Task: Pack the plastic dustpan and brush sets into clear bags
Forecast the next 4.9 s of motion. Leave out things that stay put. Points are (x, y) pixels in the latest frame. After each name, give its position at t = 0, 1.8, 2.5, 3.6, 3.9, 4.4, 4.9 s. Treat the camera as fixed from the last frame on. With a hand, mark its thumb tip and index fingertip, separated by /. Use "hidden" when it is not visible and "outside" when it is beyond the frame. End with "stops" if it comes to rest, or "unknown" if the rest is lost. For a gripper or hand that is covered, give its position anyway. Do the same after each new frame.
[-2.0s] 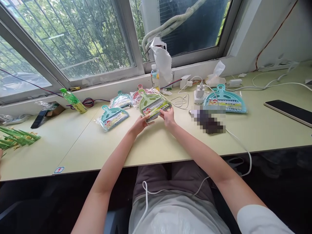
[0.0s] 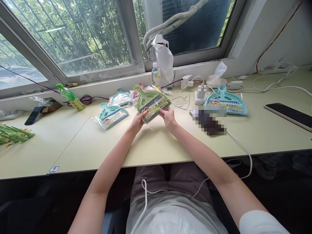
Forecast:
green dustpan and brush set in clear bag: (152, 103) (145, 109) (148, 106) (157, 105) (156, 106) (153, 106) (150, 105)
left hand: (148, 111)/(148, 109) (139, 114)/(140, 112) (144, 119)/(145, 114) (150, 115)/(149, 115) (149, 114)/(147, 118) (145, 116)/(137, 110) (143, 113)/(141, 110)
right hand: (158, 108)/(161, 106) (160, 107)/(156, 107) (161, 108)/(163, 96) (169, 105)/(170, 100) (168, 105)/(168, 100) (166, 106)/(166, 101) (157, 111)/(162, 102)

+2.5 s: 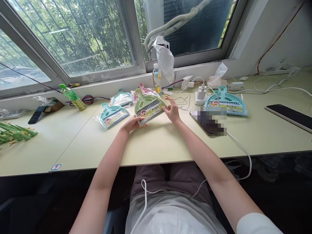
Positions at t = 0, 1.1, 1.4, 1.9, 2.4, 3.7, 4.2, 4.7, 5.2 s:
green dustpan and brush set in clear bag: (149, 107) (157, 105) (156, 106) (153, 106) (151, 105) (278, 108) (249, 109) (265, 99) (260, 122)
left hand: (145, 118)/(145, 114) (150, 115)/(150, 115) (149, 114)/(147, 118) (146, 116)/(138, 110) (144, 113)/(142, 110) (142, 109)/(149, 114) (145, 110)/(150, 116) (148, 112)/(151, 117) (149, 114)/(151, 118)
right hand: (162, 108)/(164, 97) (169, 105)/(171, 100) (168, 106)/(169, 101) (166, 106)/(166, 102) (157, 112)/(162, 102) (294, 122)/(304, 117) (254, 118)/(262, 115) (273, 114)/(281, 109) (271, 134)/(278, 130)

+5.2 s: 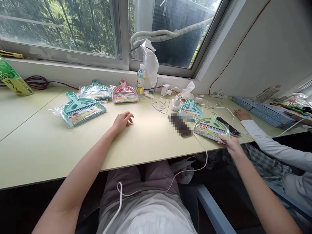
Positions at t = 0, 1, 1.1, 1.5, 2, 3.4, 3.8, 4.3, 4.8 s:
green dustpan and brush set in clear bag: (212, 128) (224, 126) (222, 126) (202, 116) (194, 110) stops
teal plastic dustpan: (83, 110) (83, 110) (83, 110) (83, 110) (83, 110) hidden (99, 111) (108, 112) (136, 117)
small teal hand brush: (81, 107) (81, 107) (81, 107) (81, 107) (81, 107) hidden (97, 109) (106, 109) (133, 114)
colorful paper label card: (85, 114) (85, 114) (85, 114) (85, 114) (85, 114) hidden (103, 115) (110, 116) (131, 124)
clear plastic bag: (81, 111) (81, 111) (81, 111) (81, 111) (81, 111) hidden (99, 113) (107, 113) (135, 118)
left hand: (133, 114)/(134, 118) (187, 114)/(187, 116) (187, 113)/(186, 115) (185, 111)/(184, 111) (182, 106)/(181, 105) unknown
right hand: (217, 137)/(220, 134) (227, 133)/(231, 131) (225, 132)/(229, 131) (208, 121)/(211, 120) (200, 113)/(205, 112) (139, 119)/(132, 114) (134, 126)/(128, 121) stops

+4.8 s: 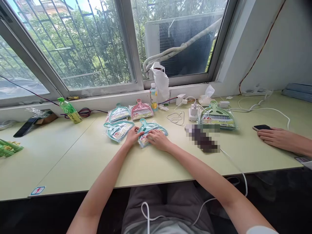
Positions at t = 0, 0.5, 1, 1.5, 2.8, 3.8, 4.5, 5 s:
teal plastic dustpan: (151, 132) (148, 134) (140, 125) (145, 124) (158, 124) (145, 124) (138, 116) (152, 134)
small teal hand brush: (149, 129) (147, 132) (138, 123) (143, 121) (157, 121) (144, 123) (157, 132) (170, 138)
colorful paper label card: (147, 138) (145, 141) (144, 128) (149, 128) (162, 128) (167, 137) stops
clear plastic bag: (150, 133) (147, 136) (140, 126) (145, 126) (119, 117) (121, 126) stops
left hand: (144, 132)/(140, 129) (142, 133)/(137, 132) (134, 125)/(132, 122) (136, 125)/(134, 123) (112, 128)/(109, 125) (136, 123)/(139, 125) (127, 121)/(131, 125) (143, 131)/(140, 136)
right hand: (148, 140)/(146, 137) (146, 140)/(150, 144) (151, 128)/(152, 135) (155, 126)/(158, 122) (168, 121)/(171, 121) (167, 120)/(170, 112) (155, 124)/(157, 126) (164, 130)/(167, 128)

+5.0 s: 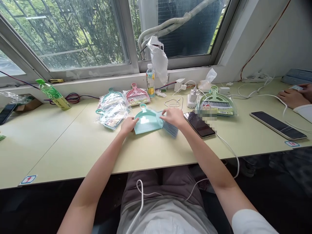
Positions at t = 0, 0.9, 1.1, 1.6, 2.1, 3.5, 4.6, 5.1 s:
teal plastic dustpan: (148, 121) (147, 125) (147, 125) (151, 125) (159, 125) (161, 124) (145, 114) (144, 115)
small teal hand brush: (167, 125) (163, 128) (162, 128) (162, 125) (160, 127) (159, 123) (145, 114) (143, 114)
left hand: (139, 118)/(135, 124) (136, 116)/(136, 123) (136, 116)/(136, 123) (141, 121)/(140, 126) (142, 121)/(143, 114) (141, 119)/(147, 119) (140, 114)/(139, 112) (138, 114)/(137, 112)
right hand: (161, 117)/(164, 115) (156, 119)/(157, 119) (156, 126)/(156, 122) (157, 117)/(159, 117) (153, 122)/(156, 121) (151, 120)/(152, 119) (166, 115)/(167, 107) (164, 119)/(162, 111)

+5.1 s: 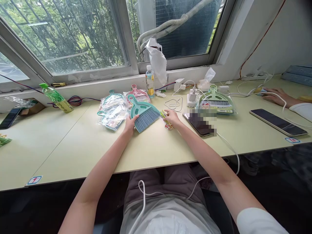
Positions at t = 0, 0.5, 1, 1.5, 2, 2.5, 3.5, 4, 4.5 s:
colorful paper label card: (167, 120) (169, 112) (155, 115) (154, 115) (152, 116) stops
left hand: (139, 114)/(137, 113) (140, 115)/(139, 113) (143, 116)/(141, 113) (143, 114)/(140, 111) (141, 113)/(139, 111) (144, 117)/(138, 109) stops
right hand: (164, 118)/(163, 111) (170, 105)/(167, 105) (159, 112)/(161, 111) (158, 112)/(160, 112) (156, 114)/(158, 113) (154, 116)/(157, 116) (155, 111)/(160, 119) (151, 115)/(153, 115) (152, 116)/(156, 112)

